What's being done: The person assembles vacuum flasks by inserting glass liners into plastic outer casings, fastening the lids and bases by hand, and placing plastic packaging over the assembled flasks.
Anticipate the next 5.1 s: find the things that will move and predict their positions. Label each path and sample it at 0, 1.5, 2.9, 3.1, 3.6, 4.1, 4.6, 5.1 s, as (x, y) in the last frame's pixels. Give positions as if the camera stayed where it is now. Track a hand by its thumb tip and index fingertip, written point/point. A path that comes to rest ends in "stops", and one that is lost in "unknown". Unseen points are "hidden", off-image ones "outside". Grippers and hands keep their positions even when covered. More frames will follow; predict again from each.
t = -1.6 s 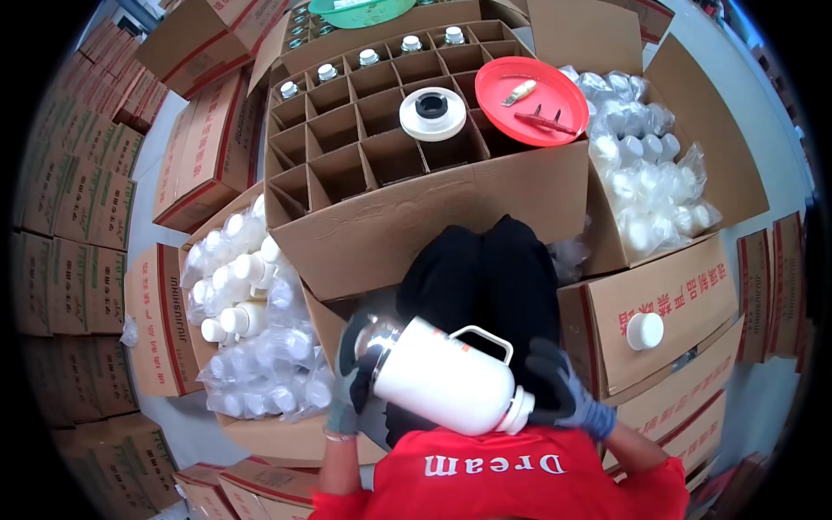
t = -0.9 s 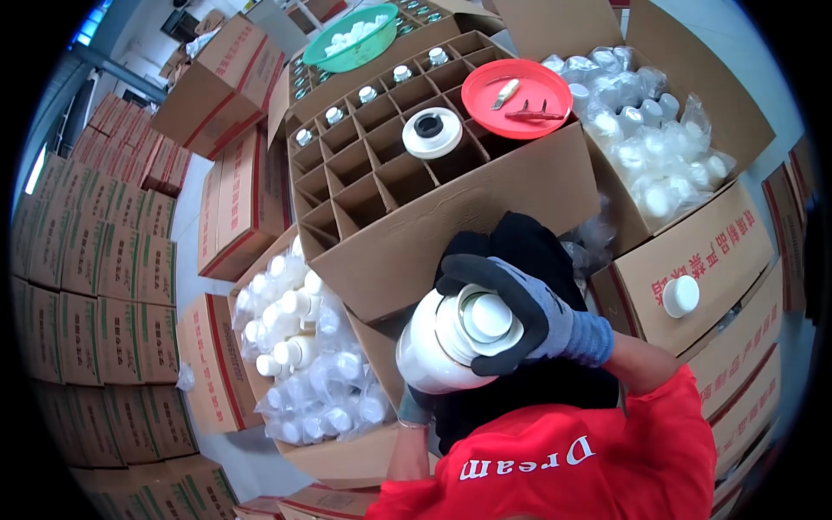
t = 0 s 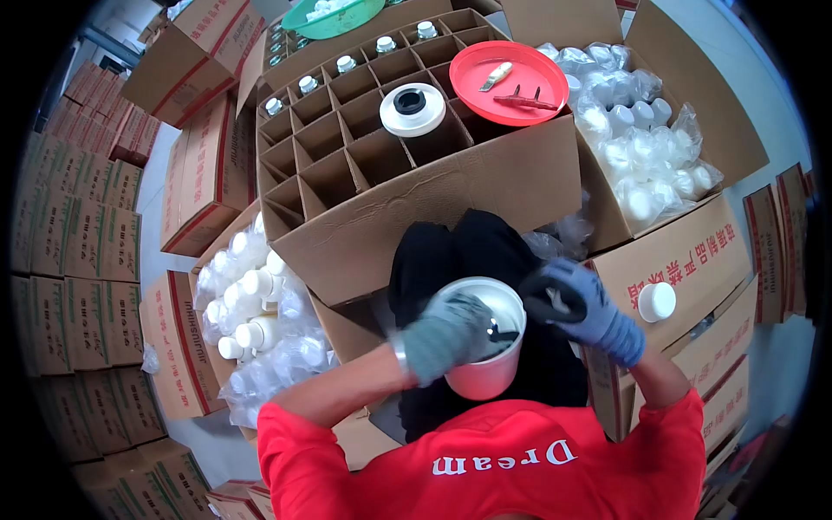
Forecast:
white flask casing with handle: (482, 364) (465, 335) (509, 368) (509, 361) (510, 361) (524, 389) (552, 350) (559, 300)
silvery glass liner: (491, 330) (466, 325) hidden hidden hidden hidden hidden hidden
white flask base with black center: (412, 109) (381, 128) (502, 324) (506, 327) (534, 329) (578, 367) (606, 342) (599, 289)
left hand: (485, 335)/(472, 326) (380, 206)/(371, 188) (491, 365)/(513, 315) (488, 375)/(519, 323) (477, 311)/(472, 278) (499, 359)/(506, 349) (517, 316)/(524, 302) (529, 305)/(540, 300)
right hand: (531, 323)/(526, 288) (406, 135)/(368, 109) (505, 289)/(493, 271) (503, 295)/(492, 284) (550, 343)/(560, 302) (572, 378)/(561, 335) (594, 315)/(590, 281) (605, 271)/(584, 245)

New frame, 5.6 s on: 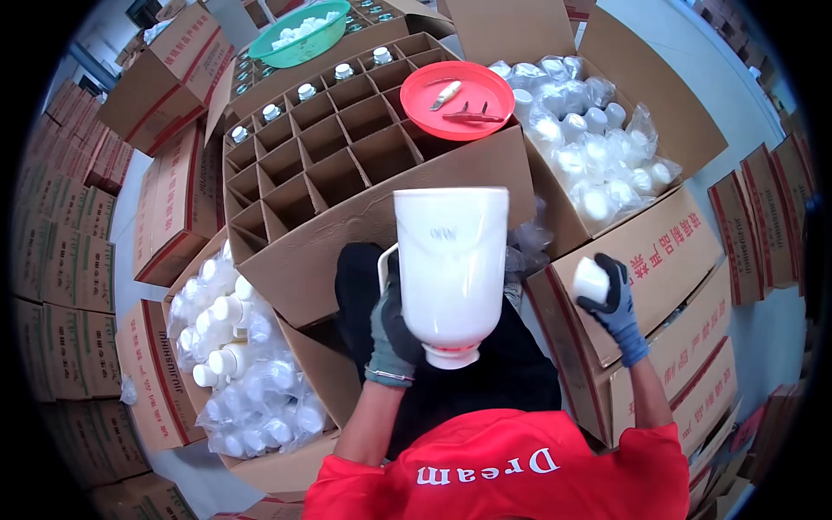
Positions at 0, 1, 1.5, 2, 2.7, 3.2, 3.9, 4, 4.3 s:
white flask casing with handle: (450, 270) (388, 310) (389, 266) (371, 266) (356, 283) (376, 317) (404, 274) (412, 295) (460, 330)
white flask base with black center: (450, 194) (442, 273) (436, 245) (418, 240) (403, 264) (436, 316) (463, 273) (469, 311) hidden
white cup lid: (591, 281) hidden hidden hidden hidden hidden hidden (311, 253) (432, 253)
red two-pronged wrench: (473, 117) (473, 117) (473, 117) (473, 117) (442, 266) (476, 344) (489, 225) (498, 147) (470, 115)
left hand: (418, 292)/(419, 271) (346, 263)/(356, 266) (324, 274)/(331, 264) (312, 267)/(317, 263) (347, 251)/(351, 246) (377, 269)/(385, 269) (343, 274)/(353, 250) (371, 276)/(379, 258) (440, 331)/(452, 301)
right hand: (583, 299)/(600, 261) (511, 338)/(498, 215) (408, 227)/(395, 203) (394, 180)/(386, 163) (446, 243)/(410, 244) (476, 324)/(460, 317) (486, 224)/(479, 235) (492, 159)/(493, 158) (497, 115)/(501, 112)

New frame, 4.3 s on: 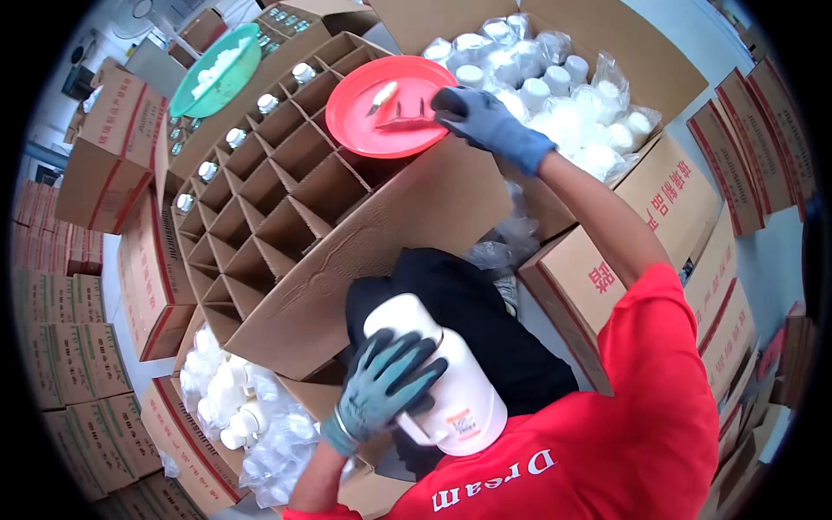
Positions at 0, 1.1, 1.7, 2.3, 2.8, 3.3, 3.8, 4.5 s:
white flask casing with handle: (450, 394) (448, 415) (460, 415) (459, 404) (348, 173) (510, 53) (536, 102) (536, 102)
white cup lid: (400, 322) (406, 362) (429, 357) (401, 357) (435, 206) (461, 87) (536, 86) (536, 86)
clear plastic bag: hidden (402, 240) (403, 346) (450, 390) (350, 159) (501, 62) (536, 94) (536, 94)
grey flask casing with handle: hidden hidden hidden (547, 104) (527, 101) (577, 56) (601, 107) (433, 273)
grey cup lid: (534, 91) (534, 91) (534, 91) (534, 91) (535, 85) (605, 67) (656, 158) (541, 355)
grey flask base with black center: hidden hidden hidden hidden hidden hidden (572, 59) (365, 239)
left hand: (429, 402)/(435, 370) (372, 253)/(368, 234) (407, 462)/(414, 432) (401, 423)/(399, 415) (355, 221)/(353, 214) (519, 106)/(516, 101) (534, 96)/(529, 94) (412, 334)/(407, 307)
right hand: (441, 122)/(446, 113) (406, 242)/(391, 193) (508, 392)/(504, 382) (570, 284)/(557, 263) (531, 96)/(529, 70) (604, 85)/(616, 55) (654, 162)/(673, 156) (558, 386)/(557, 386)

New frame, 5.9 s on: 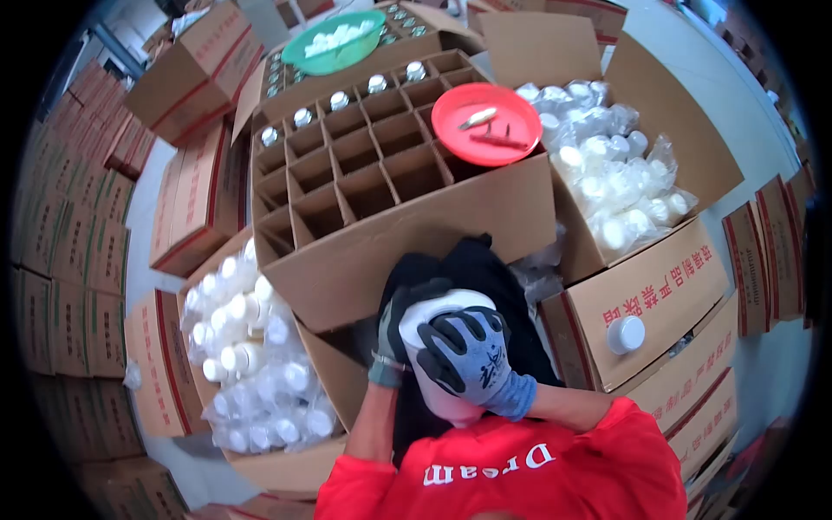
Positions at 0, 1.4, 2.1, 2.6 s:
grey flask casing with handle: (451, 387) (480, 349) stops
grey flask base with black center: (445, 318) (385, 214) (377, 154) (377, 154)
left hand: (402, 289)/(441, 282) (394, 245)/(394, 215) (391, 210)/(388, 186) (404, 206)/(403, 181)
right hand: (428, 361)/(422, 335) (406, 236)/(391, 189) (393, 73)/(398, 65) (403, 57)/(402, 37)

